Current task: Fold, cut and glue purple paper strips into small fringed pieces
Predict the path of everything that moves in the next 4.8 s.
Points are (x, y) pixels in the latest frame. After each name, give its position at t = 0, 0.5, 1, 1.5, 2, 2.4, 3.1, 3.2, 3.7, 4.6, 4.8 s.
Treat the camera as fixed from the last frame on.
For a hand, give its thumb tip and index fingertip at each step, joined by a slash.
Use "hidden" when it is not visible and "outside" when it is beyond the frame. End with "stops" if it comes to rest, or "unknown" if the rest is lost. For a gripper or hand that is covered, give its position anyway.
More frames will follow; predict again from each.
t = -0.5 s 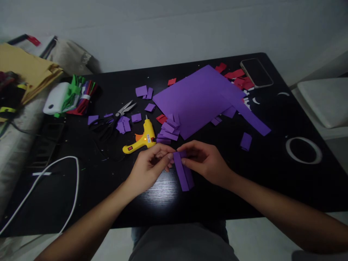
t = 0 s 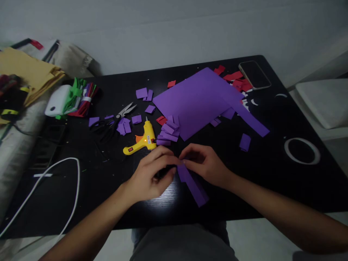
folded purple paper strip: (192, 183) (191, 184) (183, 188) (173, 189) (176, 188) (176, 187) (175, 182) (175, 178) (176, 174) (186, 185) (187, 185)
left hand: (173, 169)/(182, 165) (174, 174)/(189, 174) (172, 175)/(184, 176) (171, 170)/(180, 173) (171, 170)/(180, 170) (173, 167)/(175, 167) (172, 168)/(181, 167) (172, 170)/(180, 166) (172, 169)/(177, 165) (172, 169)/(172, 166) (174, 164)/(172, 166)
right hand: (179, 163)/(180, 160) (181, 163)/(176, 162) (179, 165)/(174, 163) (177, 170)/(174, 165) (178, 170)/(175, 167) (179, 167)/(177, 164) (178, 165)/(175, 159) (178, 166)/(175, 160) (178, 166)/(175, 162) (179, 166)/(177, 165) (181, 163)/(177, 164)

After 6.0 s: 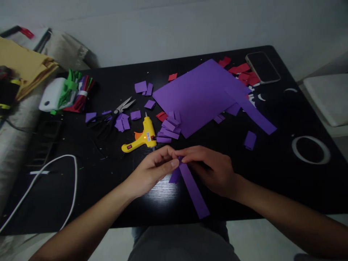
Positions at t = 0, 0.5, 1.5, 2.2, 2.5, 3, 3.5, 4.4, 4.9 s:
folded purple paper strip: (191, 187) (196, 186) (178, 185) (184, 186) (182, 185) (182, 186) (186, 188) (185, 187) (181, 180)
left hand: (181, 160)/(176, 163) (182, 162)/(178, 164) (173, 168)/(179, 163) (173, 167)/(177, 160) (173, 166)/(176, 164) (173, 165)/(176, 164) (173, 167)/(178, 162) stops
right hand: (187, 163)/(179, 163) (188, 165)/(179, 164) (180, 166)/(179, 159) (179, 165)/(180, 157) (181, 162)/(181, 160) (179, 163)/(179, 160) (178, 166)/(182, 158) (178, 167)/(181, 160) (178, 161)/(178, 163)

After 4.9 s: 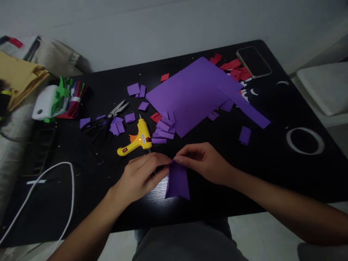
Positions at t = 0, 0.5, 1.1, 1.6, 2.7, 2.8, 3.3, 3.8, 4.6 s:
folded purple paper strip: (177, 180) (174, 176) (178, 186) (172, 178) (183, 186) (179, 186) (177, 183) (176, 181) (176, 177)
left hand: (169, 169)/(170, 165) (169, 168)/(170, 164) (169, 170)/(175, 165) (169, 171)/(171, 166) (171, 170)/(177, 166) (171, 170)/(176, 166) (169, 169)/(173, 165) (169, 168)/(172, 164) (169, 168)/(169, 165)
right hand: (173, 161)/(174, 163) (172, 163)/(173, 163) (173, 165)/(173, 165) (172, 167)/(172, 166) (172, 167)/(174, 170) (172, 167)/(173, 169) (173, 166)/(173, 168) (174, 163)/(175, 165) (174, 162)/(175, 164)

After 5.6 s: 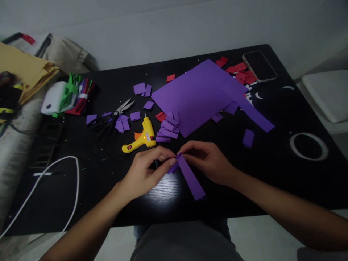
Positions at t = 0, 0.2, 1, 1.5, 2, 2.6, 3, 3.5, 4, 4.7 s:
folded purple paper strip: (189, 176) (185, 181) (186, 183) (190, 181) (186, 181) (183, 184) (178, 176) (177, 168) (180, 187) (191, 185)
left hand: (174, 161)/(175, 159) (174, 161)/(176, 160) (179, 159)/(178, 165) (179, 161)/(175, 168) (176, 162)/(176, 165) (173, 167)/(186, 162) (173, 164)/(176, 161) (173, 165)/(174, 161) (172, 167)/(177, 162) (179, 173)/(182, 167)
right hand: (180, 157)/(177, 155) (183, 158)/(178, 157) (184, 160)/(178, 163) (180, 160)/(180, 157) (179, 162)/(180, 155) (179, 164)/(181, 153) (179, 161)/(181, 155) (181, 158)/(179, 156) (183, 160)/(179, 163) (179, 172)/(180, 162)

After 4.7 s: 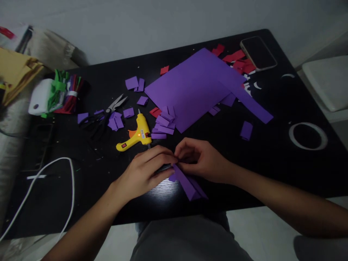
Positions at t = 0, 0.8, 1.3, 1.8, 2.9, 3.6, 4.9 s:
folded purple paper strip: (188, 182) (169, 176) (166, 180) (174, 178) (175, 174) (180, 170) (180, 179)
left hand: (175, 170)/(178, 164) (169, 164)/(173, 160) (167, 164)/(169, 163) (167, 165)/(169, 167) (169, 171)/(167, 174) (166, 165)/(168, 169) (167, 161)/(165, 160)
right hand: (175, 169)/(176, 158) (178, 158)/(175, 150) (180, 172)/(168, 171) (179, 169)/(174, 171) (182, 174)/(179, 173) (181, 171)/(185, 170) (182, 167)/(176, 171)

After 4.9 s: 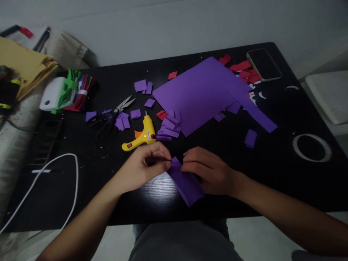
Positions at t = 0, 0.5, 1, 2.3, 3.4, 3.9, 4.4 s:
folded purple paper strip: (185, 182) (184, 185) (184, 182) (180, 187) (180, 187) (178, 186) (180, 189)
left hand: (172, 163)/(170, 163) (173, 168)/(174, 166) (175, 165)/(173, 164) (172, 167)/(175, 169) (171, 164)/(175, 166) stops
right hand: (187, 170)/(181, 174) (186, 170)/(181, 174) (186, 162)/(179, 156) (176, 164)/(176, 157) stops

